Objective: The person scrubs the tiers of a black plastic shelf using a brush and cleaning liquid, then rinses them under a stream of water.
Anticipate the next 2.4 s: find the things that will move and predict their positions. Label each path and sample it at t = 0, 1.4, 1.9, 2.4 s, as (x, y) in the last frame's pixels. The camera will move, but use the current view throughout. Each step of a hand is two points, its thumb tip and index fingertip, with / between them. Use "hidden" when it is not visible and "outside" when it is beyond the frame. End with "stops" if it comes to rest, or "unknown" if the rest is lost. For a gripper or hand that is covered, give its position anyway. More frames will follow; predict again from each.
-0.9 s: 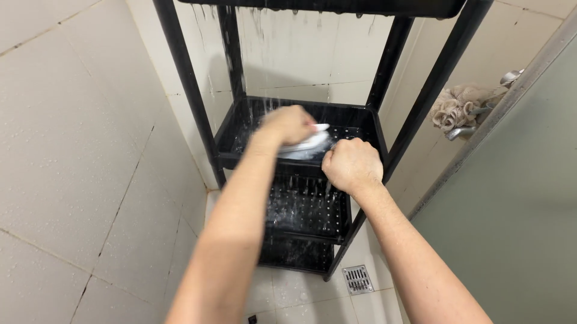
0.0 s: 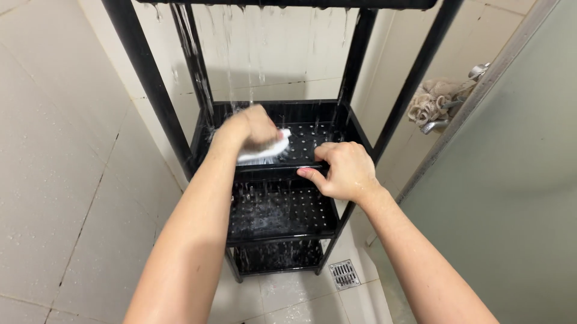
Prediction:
white scrub brush: (265, 148) (289, 135) (265, 125) (251, 185)
black plastic tiered shelf: (279, 157) (266, 162) (287, 150) (288, 148)
left hand: (286, 133)/(274, 136) (310, 114)/(291, 121) (261, 115)/(253, 110) (244, 176)/(245, 181)
right hand: (301, 173)/(326, 167) (368, 133)/(365, 125) (353, 121)/(346, 116) (298, 155)/(303, 146)

